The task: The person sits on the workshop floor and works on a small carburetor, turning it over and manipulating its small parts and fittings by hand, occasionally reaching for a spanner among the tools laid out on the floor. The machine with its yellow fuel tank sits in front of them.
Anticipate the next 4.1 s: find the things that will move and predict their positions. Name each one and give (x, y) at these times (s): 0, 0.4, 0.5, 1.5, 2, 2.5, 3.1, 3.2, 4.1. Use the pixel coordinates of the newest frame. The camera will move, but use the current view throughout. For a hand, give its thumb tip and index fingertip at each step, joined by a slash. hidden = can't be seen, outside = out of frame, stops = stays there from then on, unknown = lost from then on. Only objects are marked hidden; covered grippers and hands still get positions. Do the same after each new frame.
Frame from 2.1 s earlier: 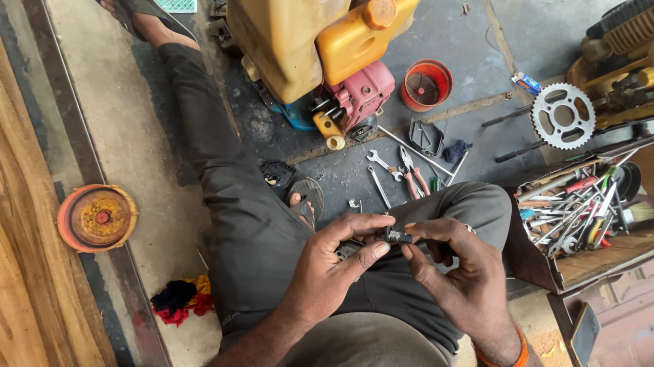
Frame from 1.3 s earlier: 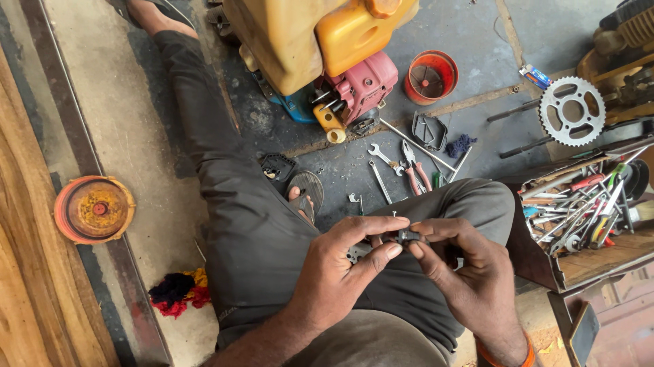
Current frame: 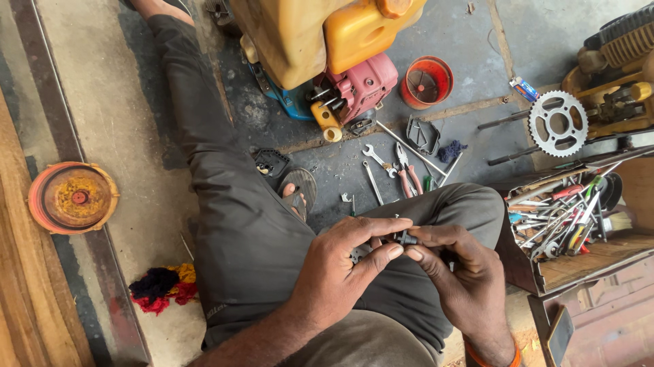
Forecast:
small black throttle valve assembly: (403, 239) (399, 239) (399, 238) (398, 239) (399, 241) (395, 236) (385, 226) (380, 221) (377, 217)
left hand: (397, 251)/(404, 220) (390, 249)/(402, 222) (390, 250)/(402, 222) (393, 250)/(403, 221) (393, 251)/(402, 226) (382, 244)/(395, 222) (378, 231)/(387, 214) (367, 225)/(378, 211) (368, 222)/(375, 206)
right hand: (413, 254)/(418, 237) (404, 248)/(415, 239) (404, 249)/(415, 239) (403, 250)/(416, 240) (402, 253)/(415, 243) (397, 256)/(411, 237) (397, 237)/(399, 223) (391, 230)/(393, 217) (379, 234)/(388, 208)

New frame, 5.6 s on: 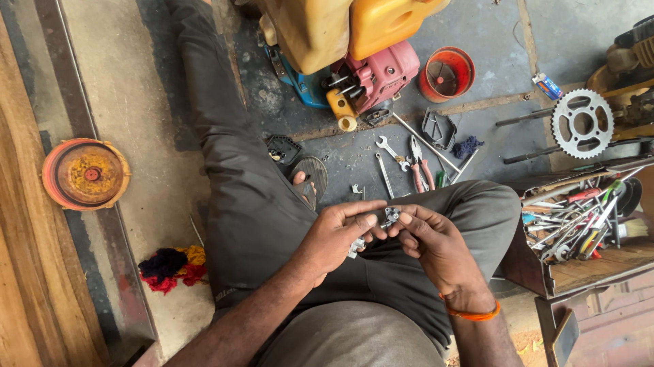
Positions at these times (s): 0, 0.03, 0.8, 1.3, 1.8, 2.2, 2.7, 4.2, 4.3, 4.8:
small metal carburetor body: (356, 246) (355, 246) (346, 226) (354, 223) (359, 225) (366, 226) (350, 220) (355, 216) (354, 216) (357, 235)
small black throttle valve assembly: (390, 215) (390, 216) (391, 206) (369, 231) (364, 236) (370, 234) (389, 218) (386, 210) stops
left hand: (375, 217)/(387, 205) (374, 217)/(386, 207) (355, 199)/(362, 198) (354, 195)/(361, 193) (357, 195)/(363, 193) (361, 198)/(363, 194) (364, 197)/(369, 194) (383, 212)/(378, 209) (385, 212)/(378, 209) (381, 215)/(385, 202)
right hand: (407, 216)/(396, 223) (406, 215)/(397, 223) (405, 208)/(387, 199) (381, 235)/(368, 219) (372, 241)/(365, 220) (377, 243)/(374, 223) (400, 220)/(390, 207) (396, 214)/(386, 210) stops

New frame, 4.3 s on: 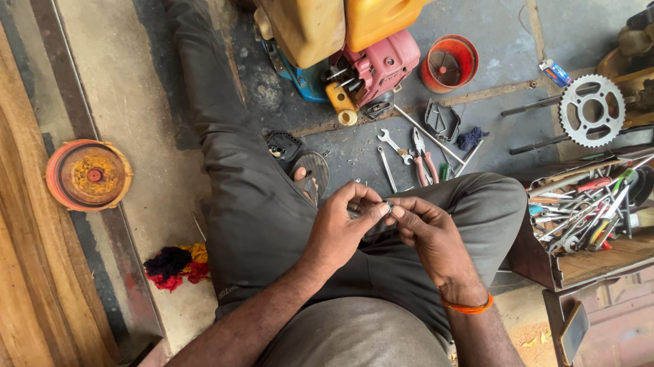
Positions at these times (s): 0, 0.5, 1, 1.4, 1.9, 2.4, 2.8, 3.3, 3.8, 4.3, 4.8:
small metal carburetor body: (356, 212) (358, 230) (357, 229) (357, 225) (360, 229) (365, 236) (365, 240) (366, 227) (375, 230) (385, 222) (396, 229)
small black throttle valve assembly: (387, 205) (384, 207) (380, 203) (384, 197) (387, 212) (388, 214) (390, 220) (378, 234) (382, 236) (410, 224) (423, 228)
left hand: (386, 207)/(379, 204) (382, 210)/(387, 197) (377, 206)/(385, 190) (378, 198)/(387, 185) (381, 216)/(388, 201) (384, 212)/(384, 207) (384, 218)/(384, 214) (345, 178)/(383, 202) (360, 184)/(384, 200) (397, 227)/(392, 208) (398, 249)/(410, 209)
right hand: (399, 209)/(388, 205) (399, 209)/(388, 207) (394, 209)/(386, 202) (394, 206)/(392, 196) (397, 225)/(398, 207) (388, 231)/(394, 202) (393, 238)/(398, 213) (380, 253)/(382, 228) (383, 254)/(383, 224) (413, 240)/(412, 220) (425, 245)/(426, 220)

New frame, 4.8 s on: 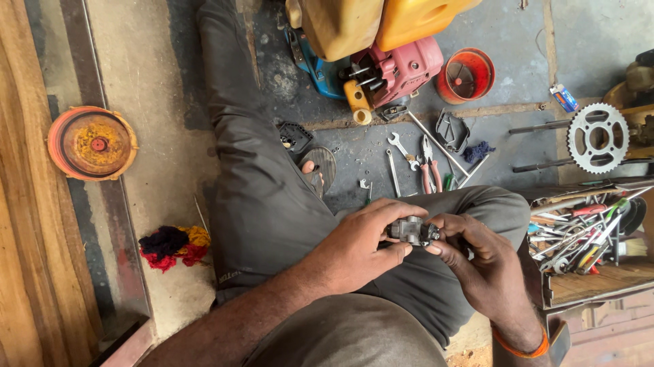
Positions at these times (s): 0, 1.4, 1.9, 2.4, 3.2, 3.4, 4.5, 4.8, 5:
small metal carburetor body: (408, 230) (415, 231) (415, 236) (405, 235) (393, 230) (391, 230) (389, 234) (388, 224) (386, 232)
small black throttle valve assembly: (431, 232) (434, 233) (427, 237) (409, 227) (400, 221) (397, 223) (395, 231) (395, 228) (392, 232)
left hand: (408, 251)/(423, 212) (419, 248)/(428, 202) (411, 253)/(434, 204) (404, 219)/(421, 205) (394, 204)/(422, 199) (389, 206)/(417, 201) (394, 215)/(414, 197) (390, 234)/(410, 202) (383, 240)/(410, 203)
right hand: (431, 249)/(435, 225) (439, 247)/(438, 211) (433, 250)/(436, 225) (426, 239)/(426, 222) (413, 239)/(419, 226) (408, 238)/(415, 222) (396, 243)/(405, 220) (394, 249)/(401, 222) (389, 255)/(403, 221)

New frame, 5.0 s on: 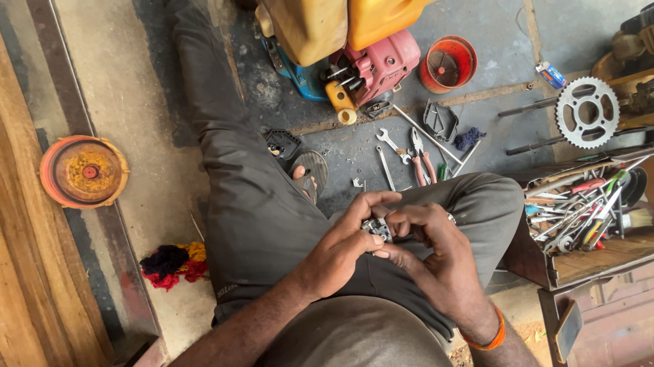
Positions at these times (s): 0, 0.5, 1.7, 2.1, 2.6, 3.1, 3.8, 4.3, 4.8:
small metal carburetor body: (376, 230) (368, 237) (359, 235) (362, 221) (369, 204) (364, 198) (367, 181) (362, 186) (321, 157)
small black throttle valve assembly: (382, 230) (374, 239) (367, 239) (368, 223) (374, 207) (375, 203) (377, 184) (371, 189) (330, 158)
left hand: (373, 239)/(397, 200) (363, 248)/(387, 191) (366, 259)/(362, 172) (365, 238)/(357, 172) (367, 225)/(375, 183) (374, 220)/(361, 169) (375, 202)/(358, 154) (366, 203)/(352, 156) (326, 167)/(323, 140)
right hand: (382, 253)/(392, 218) (368, 271)/(381, 217) (374, 251)/(365, 216) (371, 233)/(358, 206) (381, 218)/(371, 185) (391, 222)/(392, 203) (389, 199)/(399, 188) (384, 197)/(384, 194) (376, 153)/(380, 151)

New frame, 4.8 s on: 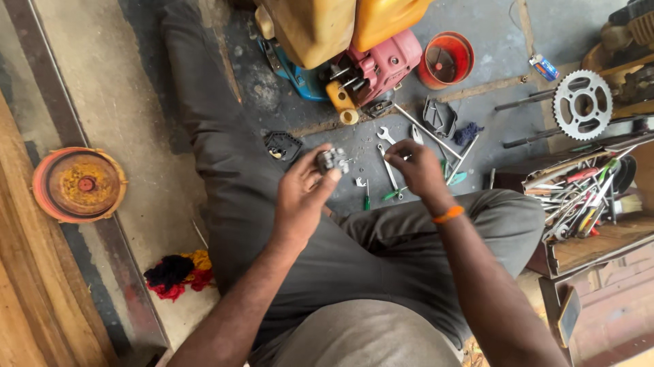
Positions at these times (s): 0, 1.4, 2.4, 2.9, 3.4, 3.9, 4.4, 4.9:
small metal carburetor body: (331, 161) (352, 180) (349, 182) (368, 187) (398, 235) (483, 239) (411, 153) (353, 159)
small black throttle valve assembly: (340, 162) (362, 181) (359, 181) (379, 187) (412, 235) (522, 240) (433, 152) (365, 158)
left hand: (338, 171)/(331, 143) (353, 198)/(352, 164) (353, 202)/(349, 164) (372, 207)/(366, 164) (405, 263)/(393, 206) (520, 311)/(489, 230) (422, 191)/(417, 137) (355, 173)/(360, 145)
right hand: (382, 154)/(386, 151) (360, 166)/(356, 163) (404, 200)/(400, 190) (397, 204)/(396, 190) (425, 252)/(429, 238) (529, 251)/(556, 250) (448, 173)/(463, 151) (374, 175)/(379, 149)

